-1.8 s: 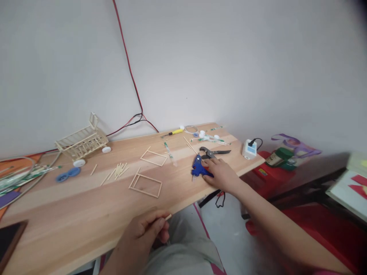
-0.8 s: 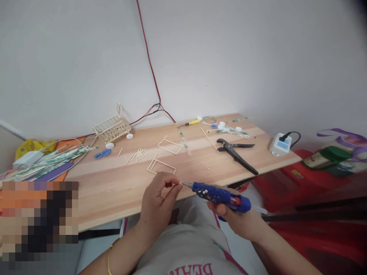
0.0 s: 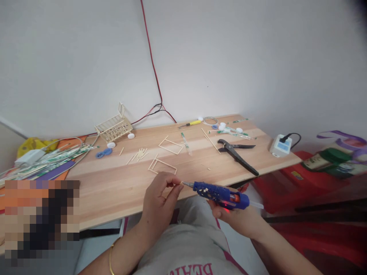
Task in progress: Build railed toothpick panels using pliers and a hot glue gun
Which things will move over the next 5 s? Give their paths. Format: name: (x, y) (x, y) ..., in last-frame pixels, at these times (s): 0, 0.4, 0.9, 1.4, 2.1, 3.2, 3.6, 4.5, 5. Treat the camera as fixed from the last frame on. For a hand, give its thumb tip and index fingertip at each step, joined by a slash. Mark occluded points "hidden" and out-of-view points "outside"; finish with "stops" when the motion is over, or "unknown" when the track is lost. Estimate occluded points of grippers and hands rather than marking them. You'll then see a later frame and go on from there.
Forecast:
blue hot glue gun: (219, 195) (219, 194) (217, 190) (216, 197) (215, 196) (203, 158) stops
short wooden stick: (181, 183) (180, 183) (178, 180) (172, 175) (173, 173) (167, 178) (159, 180) (156, 165) (155, 165)
left hand: (179, 184)/(179, 186) (177, 184)/(179, 188) (174, 183)/(177, 183) (171, 168)/(172, 174) (173, 168)/(173, 175) (166, 173)/(161, 177) (155, 173)/(154, 181) (150, 185)/(155, 173) (150, 184)/(155, 174)
right hand: (208, 213)/(215, 210) (208, 210)/(214, 209) (206, 204)/(211, 201) (202, 215)/(209, 207) (199, 212)/(209, 206) (174, 179)/(166, 179) (159, 181)/(157, 183) (155, 167)/(153, 169) (153, 166)/(152, 169)

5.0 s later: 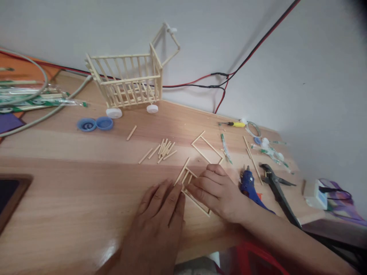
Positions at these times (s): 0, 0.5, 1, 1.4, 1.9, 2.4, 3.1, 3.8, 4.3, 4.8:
rectangular stick panel with rails: (194, 189) (194, 189) (194, 189) (194, 189) (197, 189) (201, 191) (222, 230) outside (263, 268) outside
short wooden stick: (189, 181) (188, 181) (189, 180) (187, 182) (188, 181) (191, 184) (201, 217) (227, 258) (236, 258) (246, 258)
left hand: (180, 218)/(187, 197) (179, 219)/(186, 198) (180, 217)/(186, 198) (181, 216)/(185, 196) (184, 213)/(186, 192) (182, 209)/(184, 185) (224, 230)/(199, 182) outside/(233, 220) outside/(235, 241) outside/(235, 269)
right hand: (195, 191)/(187, 190) (194, 192)/(186, 191) (197, 192)/(185, 188) (204, 180)/(200, 177) (203, 181)/(204, 183) (203, 181)/(207, 185) (229, 223)/(228, 224) (267, 274)/(259, 268) (283, 269)/(272, 255) (278, 269)/(267, 254)

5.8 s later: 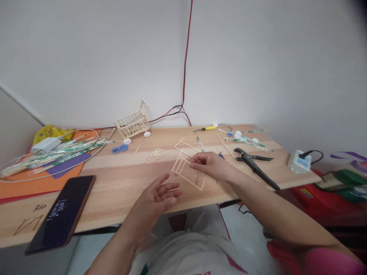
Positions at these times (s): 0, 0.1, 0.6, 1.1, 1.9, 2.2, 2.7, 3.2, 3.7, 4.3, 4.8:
short wooden stick: (146, 159) (146, 159) (146, 159) (146, 159) (157, 164) (163, 167) (194, 196) (194, 191) (183, 173) (182, 173) (193, 191)
left hand: (178, 198)/(170, 175) (172, 198)/(170, 183) (157, 189)/(159, 190) (145, 172)/(145, 190) (143, 161)/(142, 163) (166, 170)/(164, 170) (198, 203)/(197, 204) (192, 195)/(195, 201) (185, 187)/(188, 184) (184, 188)/(187, 188) (191, 191)/(195, 186)
right hand: (190, 166)/(194, 169) (188, 167)/(193, 170) (186, 168)/(188, 169) (199, 172)/(196, 168) (238, 195)/(238, 198) (227, 188)/(223, 188) (203, 200)/(198, 201) (200, 186)/(194, 186) (185, 170)/(183, 172) (186, 169)/(180, 170) (196, 190)/(193, 188)

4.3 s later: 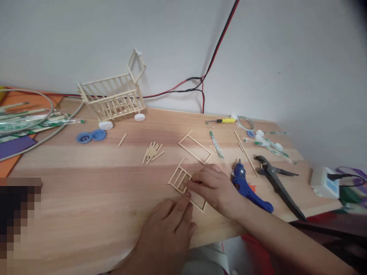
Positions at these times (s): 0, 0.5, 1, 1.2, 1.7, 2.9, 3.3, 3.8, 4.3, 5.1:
black cutting pliers: (271, 175) (271, 175) (274, 174) (270, 172) (354, 274) outside outside (233, 271) outside outside
short wooden stick: (186, 188) (213, 240) outside (212, 271) outside outside outside outside outside outside
left hand: (191, 225)/(195, 218) (208, 244)/(213, 229) outside (218, 274)/(210, 270) outside/(214, 270) outside outside outside outside outside
right hand: (196, 189)/(185, 186) (220, 253)/(211, 238) (276, 185)/(281, 167) (276, 185)/(278, 173) outside/(307, 273) outside outside outside outside outside

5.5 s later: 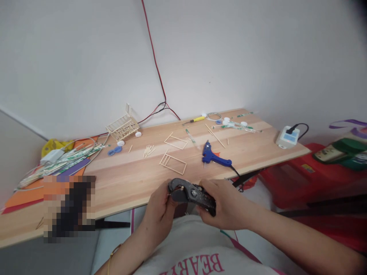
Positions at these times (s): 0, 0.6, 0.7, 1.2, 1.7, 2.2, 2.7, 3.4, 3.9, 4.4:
black cutting pliers: (192, 194) (192, 192) (192, 190) (193, 190) (192, 185) (195, 188) (230, 136) (214, 160) (199, 182) (198, 182)
short wooden stick: (179, 188) (182, 189) (182, 187) (184, 191) (183, 186) (186, 190) (178, 182) (180, 171) (185, 177) (186, 178)
left hand: (178, 193)/(184, 194) (180, 194)/(186, 191) (180, 192)/(186, 190) (176, 197)/(183, 200) (177, 195)/(186, 192) (177, 197)/(183, 200) (179, 186)/(183, 181) (182, 173)/(184, 177) (188, 179)/(188, 184) (187, 180)/(187, 186)
right hand: (202, 206)/(204, 199) (203, 202)/(204, 193) (204, 201)/(204, 192) (207, 200)/(207, 194) (204, 195)/(204, 184) (207, 199)/(209, 192) (225, 149)/(241, 147) (220, 171)/(216, 158) (212, 191)/(203, 174) (210, 190)/(206, 179)

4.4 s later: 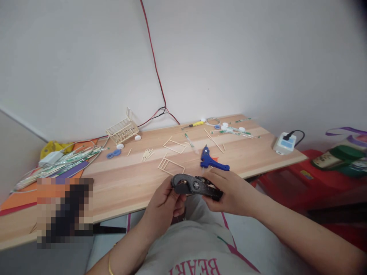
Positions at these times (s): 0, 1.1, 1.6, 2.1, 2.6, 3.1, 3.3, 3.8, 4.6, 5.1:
black cutting pliers: (197, 186) (232, 144) (232, 148) stops
short wooden stick: (183, 183) (179, 183) (175, 182) (167, 167) (164, 164) stops
left hand: (185, 184)/(184, 190) (178, 175)/(178, 177) (170, 177)/(176, 179) (163, 185)/(169, 176) (165, 185)/(169, 174) stops
right hand: (208, 195)/(203, 184) (220, 148)/(219, 142) (178, 182)/(175, 185) (169, 166)/(168, 168) (169, 166)/(165, 167) (169, 166)/(164, 167) (169, 166)/(163, 166) stops

